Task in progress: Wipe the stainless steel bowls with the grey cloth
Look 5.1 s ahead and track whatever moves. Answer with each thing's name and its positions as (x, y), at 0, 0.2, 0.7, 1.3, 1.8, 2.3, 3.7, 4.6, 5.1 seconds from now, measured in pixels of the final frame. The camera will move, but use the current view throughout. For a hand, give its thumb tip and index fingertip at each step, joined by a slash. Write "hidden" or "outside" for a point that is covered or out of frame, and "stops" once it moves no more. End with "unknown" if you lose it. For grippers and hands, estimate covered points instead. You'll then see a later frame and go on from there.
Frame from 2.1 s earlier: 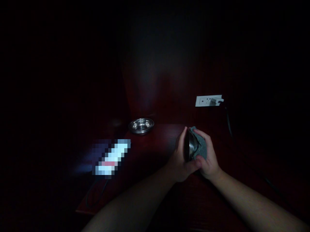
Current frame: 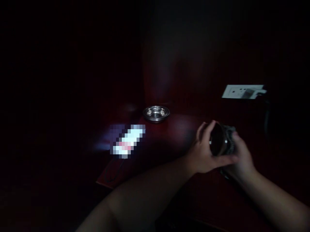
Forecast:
stainless steel bowl: (220, 140) (214, 138) (207, 142) (212, 138) (217, 138) (208, 138) (208, 142) (205, 141) (206, 142)
grey cloth: (232, 147) (222, 143) (220, 141) (221, 143) (224, 143) (220, 142) (221, 142) (224, 140) (224, 141)
left hand: (240, 161)/(213, 122) (214, 134)/(217, 127) (196, 125)/(218, 133) (211, 135)/(213, 127) (232, 154)/(212, 121) (204, 133)/(214, 133) (204, 130)/(218, 133) (194, 125)/(218, 131) (194, 126)/(218, 131)
right hand: (231, 137)/(216, 128) (217, 141)/(217, 123) (214, 144)/(213, 124) (213, 143)/(214, 124) (226, 134)/(215, 128) (215, 141)/(217, 124) (214, 142)/(212, 125) (212, 151)/(215, 125) (212, 148)/(214, 126)

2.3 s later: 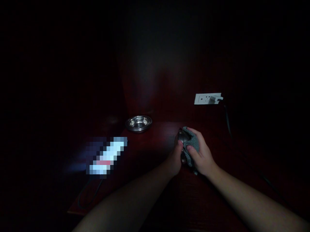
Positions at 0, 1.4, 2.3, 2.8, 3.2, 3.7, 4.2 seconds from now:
grey cloth: (191, 146) (192, 145) (193, 144) (193, 145) (193, 145) (191, 146) (196, 142)
left hand: (178, 139)/(188, 137) (179, 136)/(191, 137) (170, 133)/(190, 135) (170, 133)/(190, 136) (169, 132)/(190, 135) (173, 137)/(185, 133) (201, 157)/(183, 127)
right hand: (187, 145)/(188, 129) (187, 147)/(184, 130) (185, 155)/(185, 131) (185, 152)/(184, 132) (183, 155)/(184, 132) (185, 155)/(184, 132) (196, 141)/(190, 130)

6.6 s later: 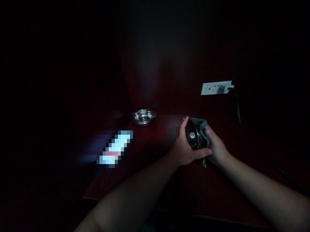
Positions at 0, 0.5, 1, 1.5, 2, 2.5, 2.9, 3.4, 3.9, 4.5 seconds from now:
stainless steel bowl: (194, 135) (194, 135) (196, 136) (194, 134) (193, 133) (192, 133) (192, 132) (188, 133) (185, 136) (191, 132)
grey cloth: (203, 133) (203, 134) (206, 133) (202, 134) (203, 133) (201, 133) (201, 132) (198, 132) (197, 135) (203, 133)
left hand: (213, 156)/(188, 117) (212, 155)/(187, 117) (214, 161)/(189, 118) (203, 146)/(189, 119) (203, 146)/(190, 118) (203, 145)/(188, 119) (202, 143)/(188, 118) (182, 131)/(191, 126) (173, 123)/(195, 126) (191, 141)/(185, 117)
right hand: (204, 126)/(194, 123) (204, 126)/(194, 122) (205, 126)/(199, 123) (204, 129)/(195, 123) (205, 128)/(195, 123) (203, 127)/(194, 123) (202, 129)/(195, 122) (195, 135)/(194, 119) (189, 143)/(190, 123) (195, 141)/(198, 120)

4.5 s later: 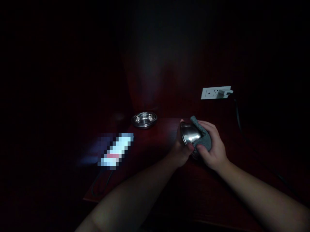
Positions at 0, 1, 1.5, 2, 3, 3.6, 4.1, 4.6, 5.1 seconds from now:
stainless steel bowl: (191, 136) (195, 139) (194, 137) (192, 140) (191, 136) (193, 139) (190, 135) (186, 139) (182, 143)
grey cloth: (203, 137) (207, 131) (206, 133) (202, 135) (200, 134) (204, 137) (199, 137) (194, 142) (189, 139)
left hand: (191, 145)/(185, 121) (211, 167)/(185, 121) (211, 158)/(183, 122) (187, 131)/(191, 125) (208, 157)/(187, 119) (208, 165)/(183, 120) (197, 143)/(185, 121) unknown
right hand: (196, 144)/(198, 124) (204, 135)/(200, 125) (208, 131)/(201, 127) (205, 136)/(197, 123) (202, 134)/(194, 124) (202, 126)/(193, 126) (202, 131)/(192, 125) (193, 143)/(186, 129) (187, 149)/(182, 131)

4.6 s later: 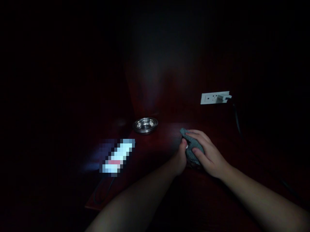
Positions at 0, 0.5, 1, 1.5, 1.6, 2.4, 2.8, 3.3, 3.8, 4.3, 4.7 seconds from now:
stainless steel bowl: (186, 144) (182, 148) (188, 150) (192, 143) (192, 144) (195, 147) (193, 145) (190, 143) (192, 145) stops
grey cloth: (194, 148) (188, 144) (200, 146) (200, 141) (200, 141) (204, 142) (201, 141) (198, 140) (200, 142) (203, 142) (202, 141)
right hand: (192, 149)/(186, 135) (187, 154)/(181, 137) (196, 153)/(192, 132) (200, 141)/(194, 133) (201, 139)/(195, 132) (202, 133)/(195, 134) (202, 135)/(194, 131) (199, 139)/(194, 131) (200, 137)/(193, 131) (201, 134)/(193, 132) (202, 134)/(193, 132)

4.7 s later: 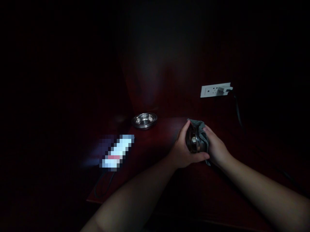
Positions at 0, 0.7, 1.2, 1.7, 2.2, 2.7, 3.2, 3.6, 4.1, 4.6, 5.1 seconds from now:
stainless steel bowl: (194, 139) (190, 137) (191, 136) (190, 137) (190, 136) (186, 137) (184, 139) (183, 139) (181, 140) (184, 140) (186, 139)
grey cloth: (202, 135) (200, 135) (201, 134) (199, 134) (199, 133) (196, 136) (195, 137) (194, 139) (191, 139) (192, 140) (195, 140)
left hand: (211, 160)/(188, 121) (207, 154)/(187, 121) (207, 153)/(189, 122) (204, 150)/(189, 123) (203, 148)/(192, 122) (182, 131)/(193, 129) (172, 128)/(194, 128) (170, 128)/(193, 128) (172, 128)/(194, 129) (182, 129)/(197, 129) (185, 131)/(200, 132)
right hand: (202, 127)/(193, 126) (200, 129)/(194, 125) (200, 129)/(193, 125) (200, 134)/(195, 124) (199, 133)/(194, 124) (194, 142)/(191, 123) (189, 145)/(190, 124) (197, 137)/(188, 125) (190, 145)/(185, 126) (190, 146)/(186, 127) (194, 140)/(189, 127)

